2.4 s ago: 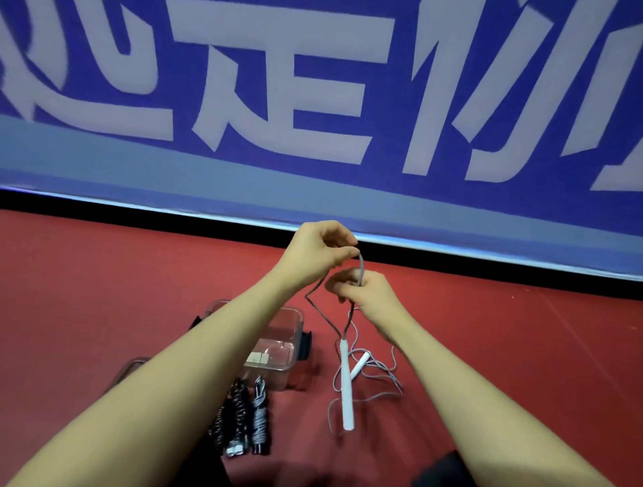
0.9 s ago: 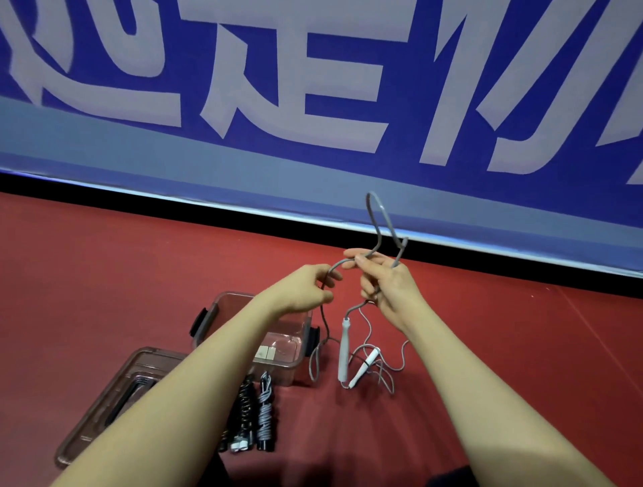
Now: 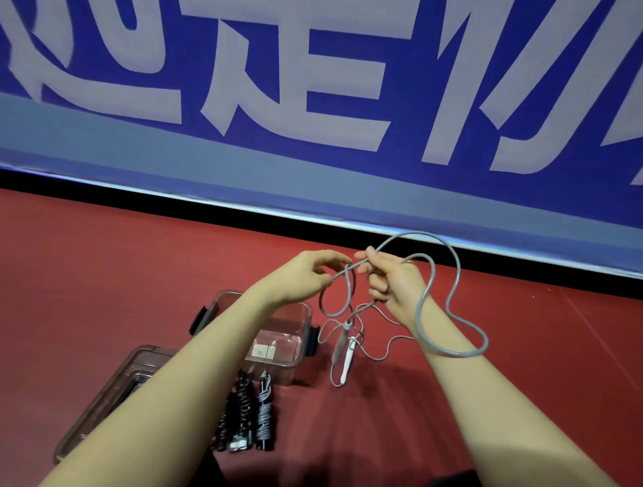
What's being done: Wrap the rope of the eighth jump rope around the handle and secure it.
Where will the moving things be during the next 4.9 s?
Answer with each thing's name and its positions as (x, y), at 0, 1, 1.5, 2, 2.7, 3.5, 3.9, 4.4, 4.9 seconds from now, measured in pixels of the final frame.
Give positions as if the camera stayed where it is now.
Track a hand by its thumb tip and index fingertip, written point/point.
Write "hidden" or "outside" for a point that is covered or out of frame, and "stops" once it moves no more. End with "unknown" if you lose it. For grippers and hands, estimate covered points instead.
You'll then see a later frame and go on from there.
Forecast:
gray jump rope with white handles: (364, 306) (362, 305) (372, 297) (376, 286) (365, 318) (352, 313) (352, 317) (346, 308) (352, 311)
left hand: (323, 277)/(350, 264) (313, 245)/(327, 251) (345, 272)/(346, 277) (335, 219)/(338, 225) (334, 275)/(339, 273) (332, 218)/(339, 217) (348, 282)/(351, 284) (344, 221)/(349, 225) (345, 287)/(341, 294)
right hand: (365, 251)/(354, 258) (355, 255)/(344, 262) (383, 237)/(373, 238) (336, 304)/(341, 301) (351, 250)/(354, 257) (341, 269)/(334, 279) (366, 235)/(350, 244) (330, 289)/(327, 284) (369, 228)/(355, 232)

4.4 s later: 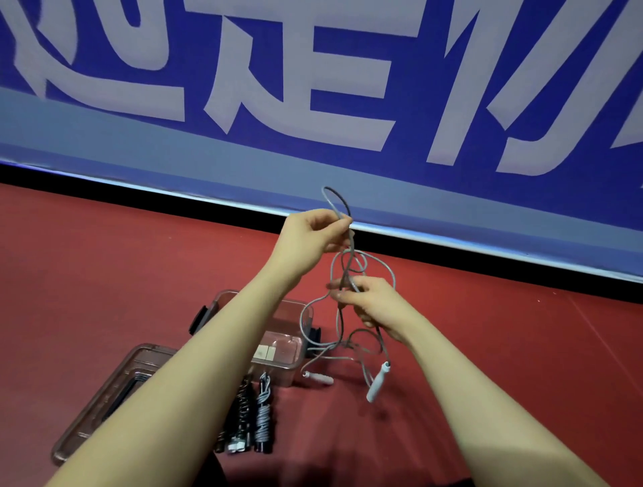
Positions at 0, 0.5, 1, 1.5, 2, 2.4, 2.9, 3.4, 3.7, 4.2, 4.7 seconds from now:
gray jump rope with white handles: (347, 311) (353, 314) (346, 318) (329, 321) (370, 327) (344, 322) (359, 318) (358, 322) (354, 320) (353, 322) (357, 311)
left hand: (346, 222)/(351, 227) (346, 290)/(343, 297) (342, 223)/(344, 232) (322, 243)/(332, 248) (351, 271)/(346, 283) (350, 225)/(357, 232) (348, 273)/(345, 281) (344, 228)/(353, 231) (355, 285)/(352, 291) (338, 223)/(345, 231) (358, 274)/(362, 281)
right hand: (331, 292)/(327, 286) (372, 230)/(357, 234) (339, 298)/(337, 299) (338, 262)/(336, 271) (377, 247)/(366, 246) (337, 282)/(333, 288) (374, 240)/(361, 240) (348, 275)/(345, 287) (369, 244)/(358, 253) (346, 280)/(341, 286) (376, 232)/(360, 241)

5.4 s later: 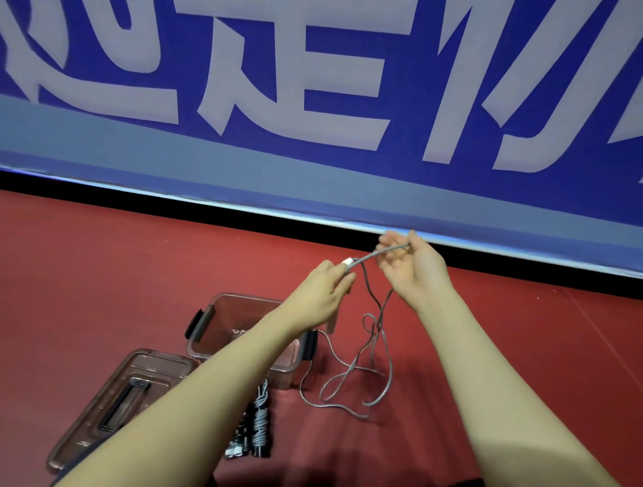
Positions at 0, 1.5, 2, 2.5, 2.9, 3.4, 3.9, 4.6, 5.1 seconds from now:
gray jump rope with white handles: (360, 306) (334, 275) (303, 290) (311, 278) (328, 268) (336, 287) (320, 279) (314, 259) (305, 269)
left hand: (353, 276)/(349, 290) (314, 247)/(311, 262) (316, 217)/(287, 238) (294, 228)/(282, 249) (291, 222)/(264, 217) (301, 304)/(298, 282) (289, 273)/(285, 270) (282, 272)/(282, 262) (279, 264)/(275, 266)
right hand: (407, 230)/(384, 234) (343, 254)/(331, 249) (318, 271)/(319, 302) (339, 253)/(325, 283) (368, 247)/(355, 279) (349, 248)/(357, 284) (352, 276)/(336, 261) (336, 265)/(337, 277) (343, 255)/(332, 251)

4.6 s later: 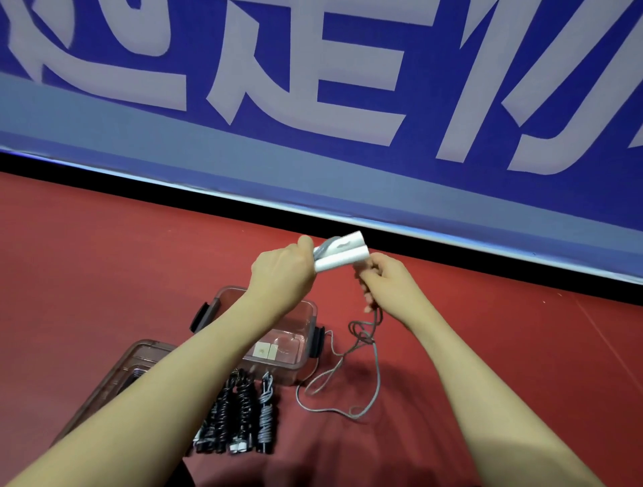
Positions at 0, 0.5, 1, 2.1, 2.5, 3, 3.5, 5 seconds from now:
gray jump rope with white handles: (332, 257) (322, 267) (345, 300) (315, 267) (319, 280) (347, 295) (320, 246) (316, 246)
left hand: (297, 269)/(298, 260) (294, 262)/(289, 263) (316, 292)/(309, 291) (282, 270)/(279, 268) (293, 274)/(294, 272) (322, 269)/(318, 277) (291, 255)/(291, 250) (288, 259)/(285, 253)
right hand: (354, 264)/(355, 277) (364, 255)/(353, 250) (346, 270)/(369, 263) (344, 270)/(334, 273) (348, 270)/(330, 267) (357, 262)/(366, 268) (327, 280)/(347, 290) (324, 285)/(334, 290)

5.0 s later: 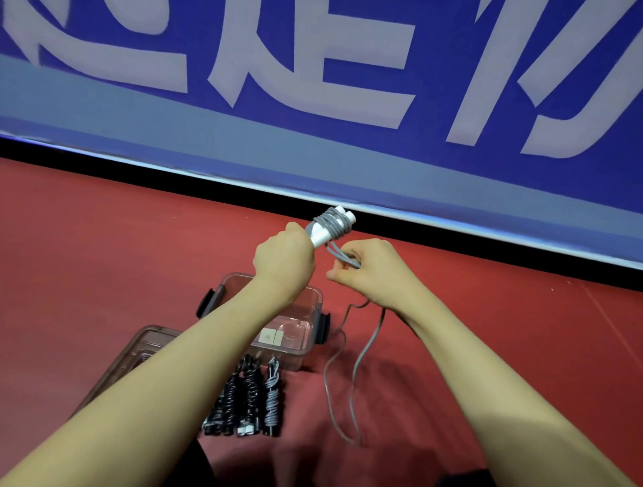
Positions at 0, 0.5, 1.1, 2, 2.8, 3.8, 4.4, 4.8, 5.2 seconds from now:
gray jump rope with white handles: (323, 231) (335, 267) (355, 303) (351, 249) (331, 270) (350, 248) (325, 252) (333, 270) (346, 293)
left hand: (295, 245)/(291, 238) (304, 260)/(308, 255) (329, 287)/(328, 287) (335, 247)/(331, 242) (297, 260)/(301, 254) (342, 255)/(339, 225) (292, 255)/(294, 238) (296, 278)/(292, 266) (314, 267)/(307, 280)
right hand: (331, 271)/(342, 277) (362, 249)/(372, 246) (350, 255)/(383, 260) (367, 248)/(372, 248) (358, 247)/(348, 239) (357, 256)/(370, 254) (348, 267)/(332, 268) (350, 253)/(339, 239) (353, 258)/(369, 267)

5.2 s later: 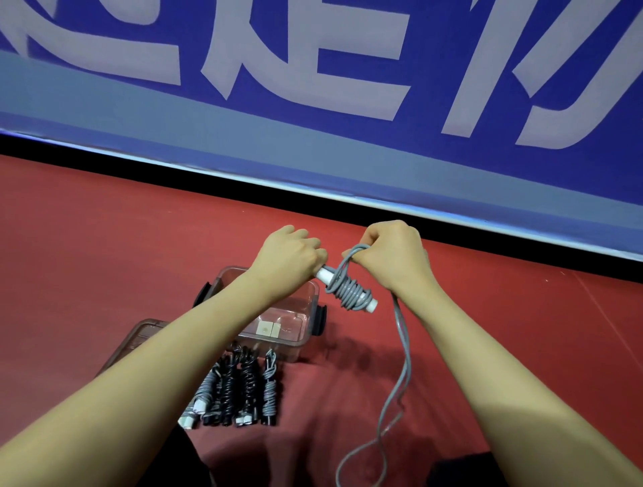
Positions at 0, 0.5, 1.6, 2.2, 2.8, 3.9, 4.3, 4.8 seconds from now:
gray jump rope with white handles: (340, 283) (353, 261) (327, 270) (339, 298) (333, 209) (334, 286) (334, 294) (321, 217)
left hand: (308, 257)/(302, 270) (343, 254)/(328, 243) (306, 252)/(310, 249) (324, 270)/(310, 279) (320, 233)/(305, 222) (293, 293)/(293, 272) (320, 250)/(316, 255) (311, 238)/(295, 227)
right hand: (346, 248)/(363, 257) (349, 252)/(359, 262) (341, 247)/(334, 240) (342, 245)/(359, 255) (333, 244)/(347, 250) (348, 249)/(353, 259) (341, 252)/(362, 261) (328, 247)/(343, 254)

